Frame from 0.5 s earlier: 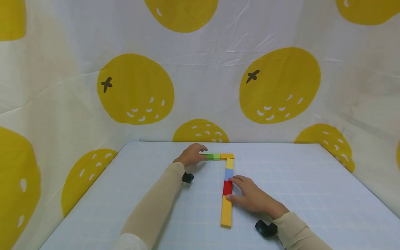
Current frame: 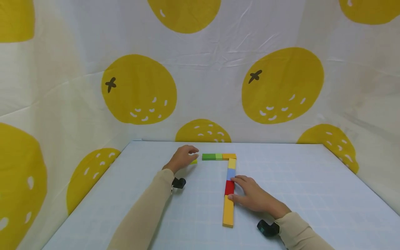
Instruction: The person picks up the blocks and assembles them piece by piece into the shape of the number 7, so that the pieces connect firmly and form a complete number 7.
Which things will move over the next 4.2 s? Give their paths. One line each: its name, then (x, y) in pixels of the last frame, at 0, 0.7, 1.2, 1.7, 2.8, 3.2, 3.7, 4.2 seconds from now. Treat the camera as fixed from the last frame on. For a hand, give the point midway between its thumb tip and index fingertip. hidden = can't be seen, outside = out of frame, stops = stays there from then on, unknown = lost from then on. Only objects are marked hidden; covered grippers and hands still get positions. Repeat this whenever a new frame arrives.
left hand: (197, 155) (194, 158) (194, 159) (193, 161) stops

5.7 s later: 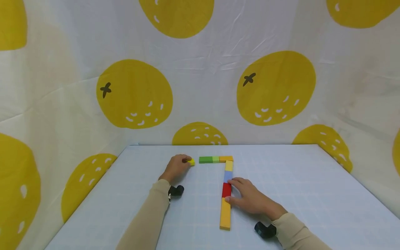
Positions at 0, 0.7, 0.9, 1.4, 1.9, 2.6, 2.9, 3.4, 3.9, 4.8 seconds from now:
left hand: (189, 163) (188, 162) (188, 161) (190, 161) (194, 160) (194, 160) (194, 161) (194, 160) (194, 160) (197, 160)

